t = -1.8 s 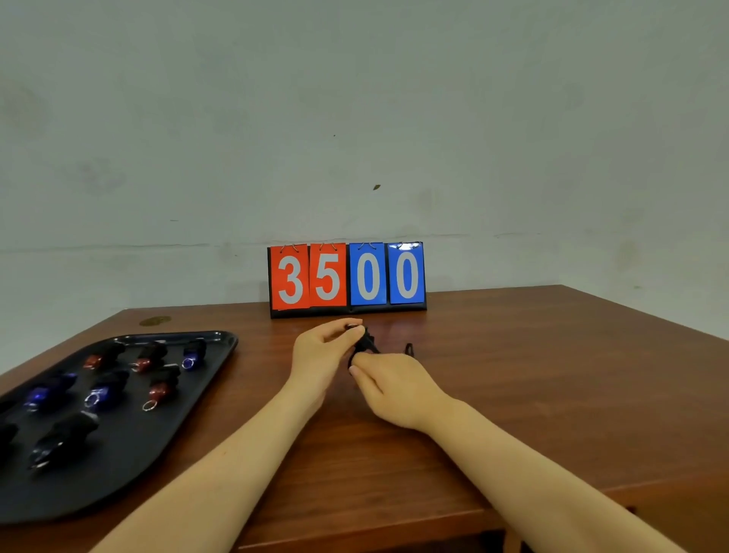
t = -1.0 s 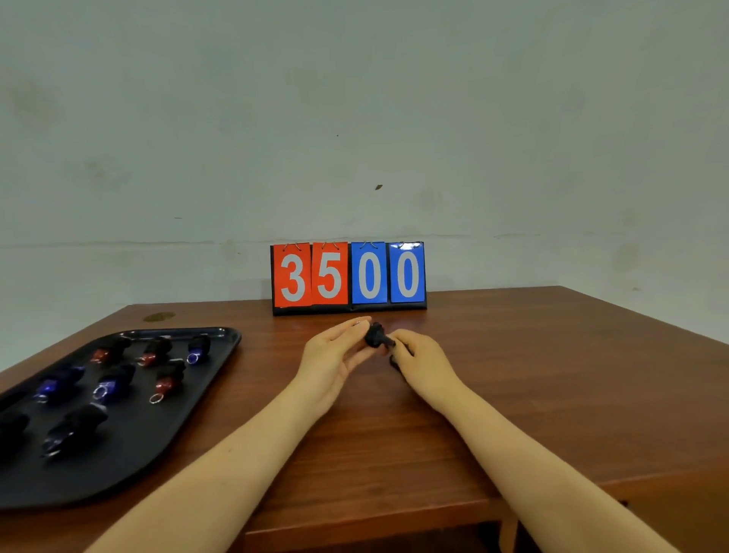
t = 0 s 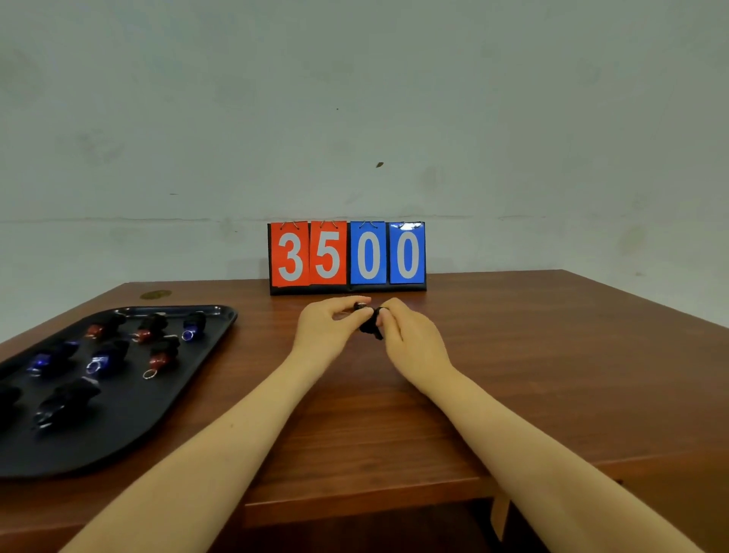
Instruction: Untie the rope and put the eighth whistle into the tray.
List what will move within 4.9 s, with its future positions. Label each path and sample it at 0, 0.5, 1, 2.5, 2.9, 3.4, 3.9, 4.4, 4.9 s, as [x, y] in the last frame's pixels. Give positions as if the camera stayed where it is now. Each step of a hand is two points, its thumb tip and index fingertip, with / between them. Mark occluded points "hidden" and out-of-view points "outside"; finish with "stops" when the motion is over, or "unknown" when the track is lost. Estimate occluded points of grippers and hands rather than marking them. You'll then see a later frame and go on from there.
black whistle with black cord: [369, 320] [372, 312] [360, 315] [355, 307] [361, 312] [367, 313] [374, 320] [359, 320] [360, 325]
left hand: [367, 307]/[366, 291] [361, 302]/[368, 296] [359, 302]/[359, 289] [344, 299]/[347, 295] [355, 296]/[357, 293] [355, 304]/[362, 299] [368, 309]/[378, 318] [363, 303]/[368, 322] [369, 300]/[378, 325]
right hand: [382, 310]/[376, 322] [383, 315]/[369, 327] [363, 328]/[360, 343] [366, 322]/[364, 318] [371, 319]/[370, 316] [379, 308]/[370, 310] [381, 311]/[371, 313] [375, 315]/[368, 318] [382, 315]/[379, 323]

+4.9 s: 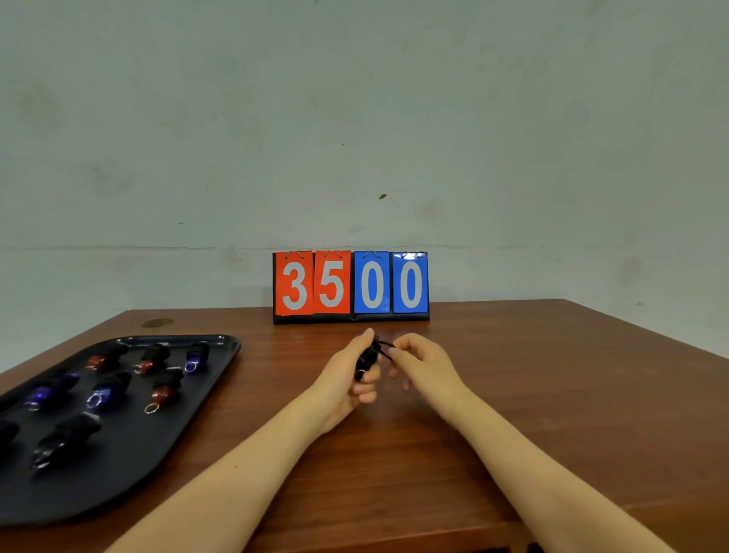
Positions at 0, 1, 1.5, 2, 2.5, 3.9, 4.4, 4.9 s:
left hand: [376, 332]/[385, 358] [363, 337]/[378, 345] [375, 339]/[386, 346] [368, 352]/[378, 358] [367, 345]/[384, 353] [372, 332]/[381, 344] [365, 337]/[383, 345] [360, 327]/[395, 341]
right hand: [389, 347]/[386, 356] [379, 350]/[380, 354] [387, 351]/[383, 347] [375, 363]/[373, 359] [382, 348]/[377, 358] [381, 344]/[379, 339] [377, 344]/[371, 342] [378, 342]/[379, 331]

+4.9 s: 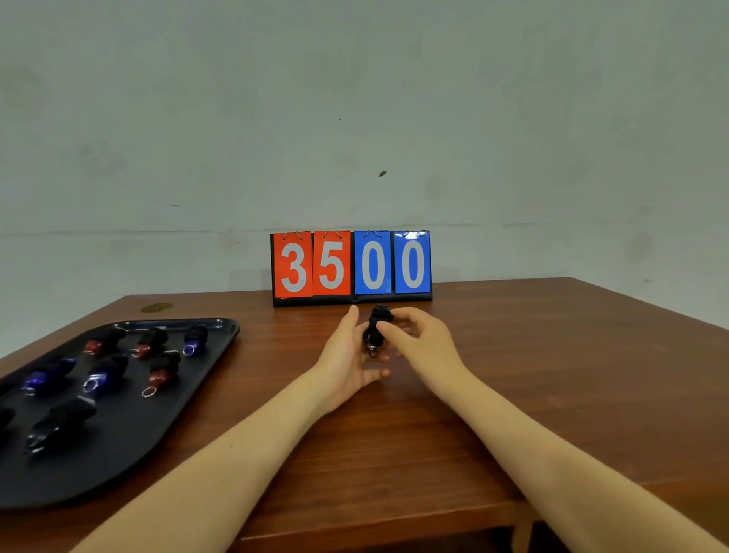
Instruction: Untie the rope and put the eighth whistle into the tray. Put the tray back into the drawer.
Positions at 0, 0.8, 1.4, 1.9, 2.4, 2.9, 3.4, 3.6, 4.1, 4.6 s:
black whistle with black cord: [377, 328] [374, 348] [141, 412] [145, 423] [145, 416] [145, 416] [145, 416] [166, 411] [207, 399] [220, 393]
black plastic tray of whistles: [93, 395] [93, 395] [93, 395] [93, 395] [93, 395] [93, 395] [87, 398] [90, 399] [107, 409] [108, 417]
left hand: [360, 307]/[397, 320] [322, 301]/[328, 296] outside outside outside outside outside outside outside [20, 491]/outside
right hand: [379, 321]/[380, 310] [371, 336]/[371, 335] [131, 387]/[158, 380] [124, 399]/[143, 386] [133, 387]/[149, 384] [180, 393]/[194, 358] [171, 414]/[194, 373] [171, 419]/[202, 374] [194, 428]/[261, 376] [207, 444]/[268, 401]

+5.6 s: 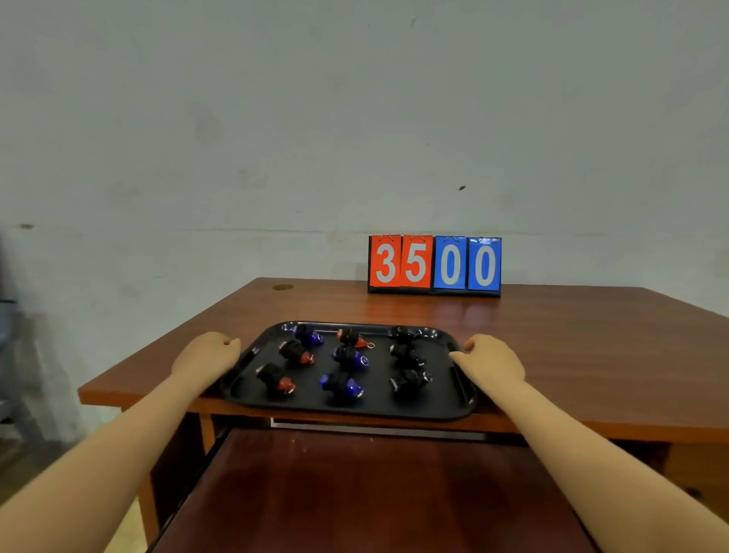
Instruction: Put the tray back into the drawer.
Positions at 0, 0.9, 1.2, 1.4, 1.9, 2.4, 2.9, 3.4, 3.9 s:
black whistle with black cord: [403, 335] [453, 382] [503, 445] [517, 492] outside outside outside outside hidden
black plastic tray of whistles: [350, 365] [386, 415] [412, 477] [418, 516] outside outside outside outside [378, 498]
wooden sliding desk drawer: [370, 502] [370, 502] [370, 502] [370, 502] [370, 502] [370, 502] [370, 502] [379, 495] [379, 453]
left hand: [232, 339]/[225, 364] [256, 380]/[246, 405] [244, 431]/[233, 466] [233, 456]/[222, 494] [226, 527]/outside [223, 519]/[220, 547] outside outside [328, 509]/[312, 550]
right hand: [453, 351]/[463, 358] [525, 406]/[554, 425] [586, 462]/[604, 486] [607, 495]/[619, 510] outside [536, 541]/[539, 548] outside outside [437, 517]/outside

